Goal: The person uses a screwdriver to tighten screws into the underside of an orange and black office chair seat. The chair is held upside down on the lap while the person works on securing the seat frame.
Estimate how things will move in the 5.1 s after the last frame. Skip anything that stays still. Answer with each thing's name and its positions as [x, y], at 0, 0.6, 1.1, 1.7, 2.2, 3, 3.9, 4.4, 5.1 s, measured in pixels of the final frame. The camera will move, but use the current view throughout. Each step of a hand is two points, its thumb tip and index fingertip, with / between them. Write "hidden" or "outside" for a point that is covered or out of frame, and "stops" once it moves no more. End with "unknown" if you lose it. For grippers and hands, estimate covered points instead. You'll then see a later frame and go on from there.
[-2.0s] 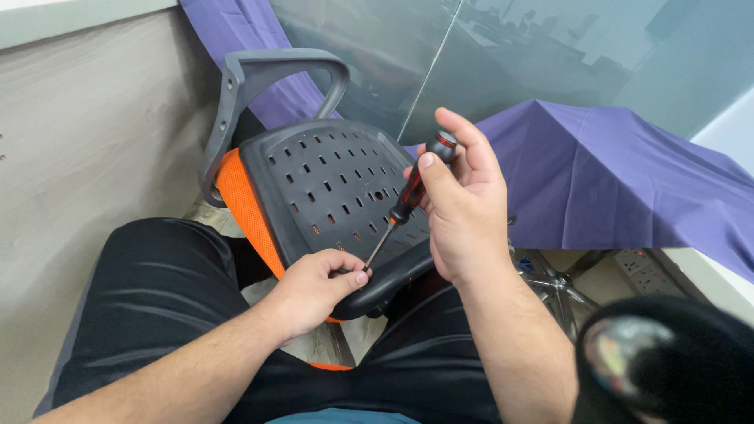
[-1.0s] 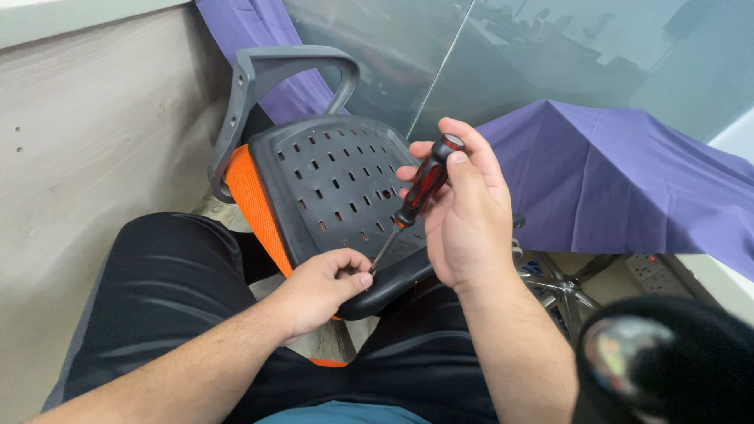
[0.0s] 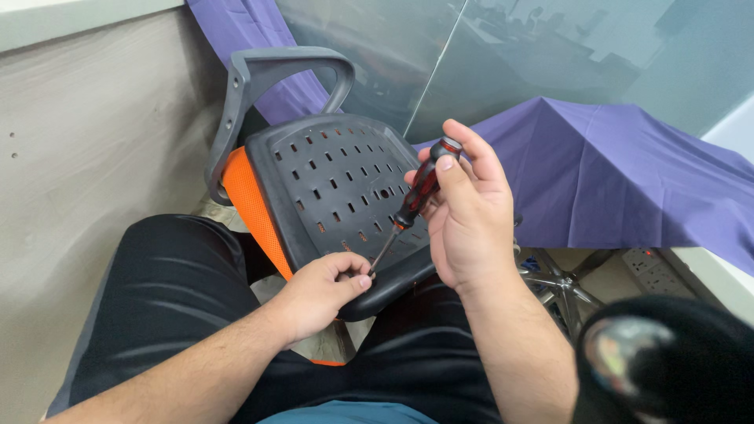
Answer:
right hand: [447, 158]/[446, 126] [458, 163]/[443, 127] [465, 161]/[450, 132] [462, 161]/[454, 133] [454, 166]/[449, 137] [459, 158]/[449, 128] [445, 151]/[445, 124] [460, 165]/[447, 135] [472, 166]/[461, 134]

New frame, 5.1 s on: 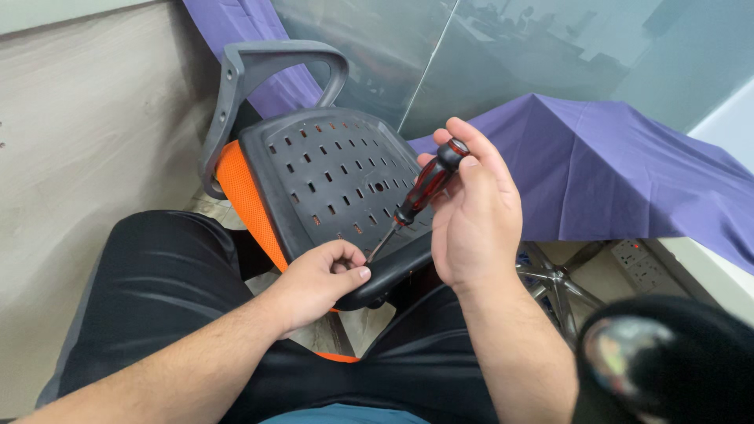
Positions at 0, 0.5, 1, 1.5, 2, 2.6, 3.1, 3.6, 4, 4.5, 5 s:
right hand: [467, 162]/[456, 131] [461, 154]/[456, 131] [447, 149]/[441, 123] [456, 160]/[445, 132] [437, 154]/[437, 125] [455, 159]/[441, 131] [443, 157]/[444, 127] [449, 158]/[450, 133] [453, 157]/[449, 133] [468, 168]/[457, 139] [455, 164]/[453, 137]

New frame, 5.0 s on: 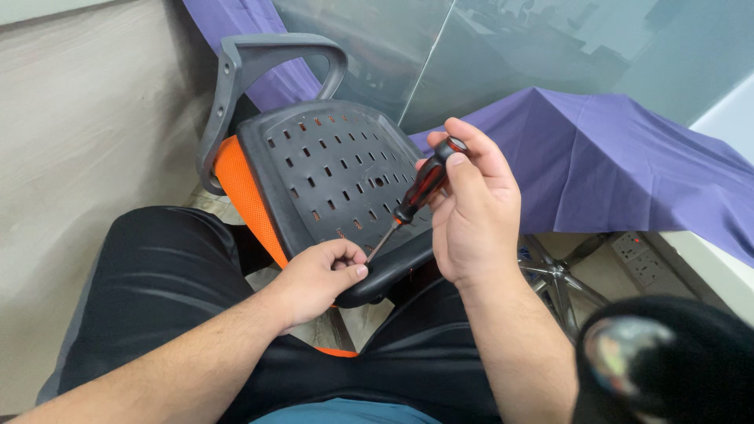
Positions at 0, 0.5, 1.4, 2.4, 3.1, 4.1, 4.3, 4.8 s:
right hand: [454, 156]/[452, 129] [446, 151]/[450, 125] [466, 164]/[453, 132] [433, 154]/[436, 124] [439, 151]/[438, 121] [460, 157]/[447, 130] [450, 154]/[446, 126] [461, 162]/[452, 131]

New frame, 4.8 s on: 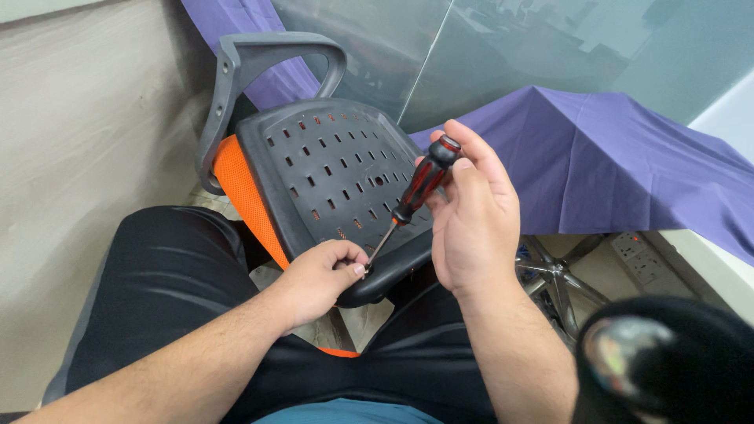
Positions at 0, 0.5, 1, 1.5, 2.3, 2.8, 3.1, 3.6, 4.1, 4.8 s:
right hand: [460, 162]/[451, 130] [461, 158]/[452, 133] [447, 156]/[446, 126] [452, 157]/[446, 130] [464, 161]/[450, 132] [445, 158]/[449, 126] [458, 166]/[450, 133] [436, 154]/[434, 129] [447, 154]/[442, 126] [439, 157]/[443, 127]

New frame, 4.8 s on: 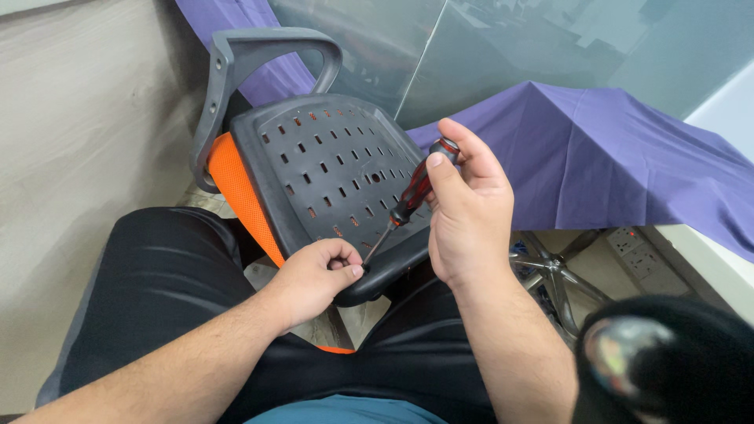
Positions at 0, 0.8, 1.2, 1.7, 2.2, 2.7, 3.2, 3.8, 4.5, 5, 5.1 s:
right hand: [435, 152]/[439, 122] [437, 156]/[439, 124] [435, 154]/[438, 124] [426, 151]/[434, 121] [432, 152]/[435, 116] [445, 159]/[440, 127] [439, 153]/[436, 123] [437, 150]/[441, 122] [437, 153]/[437, 124] [435, 155]/[438, 125] [453, 156]/[443, 127]

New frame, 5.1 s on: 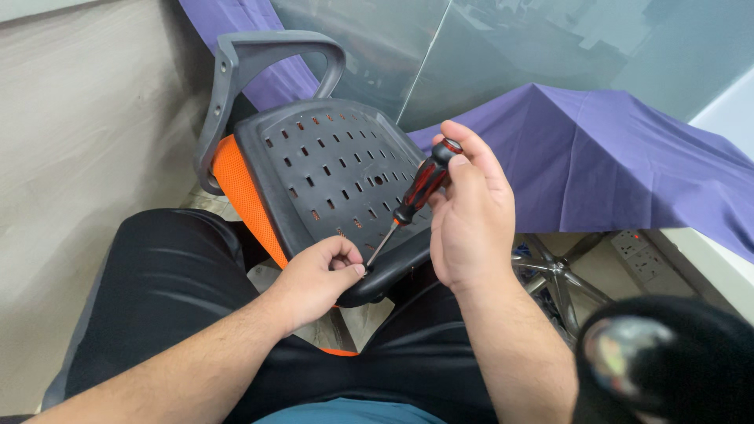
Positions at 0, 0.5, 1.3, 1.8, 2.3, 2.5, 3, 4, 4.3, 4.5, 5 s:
right hand: [457, 158]/[447, 129] [451, 159]/[446, 130] [456, 161]/[451, 132] [441, 156]/[443, 126] [452, 162]/[449, 131] [434, 160]/[441, 129] [446, 156]/[444, 125] [449, 165]/[445, 133] [455, 163]/[453, 134] [450, 161]/[455, 128] [442, 155]/[443, 125]

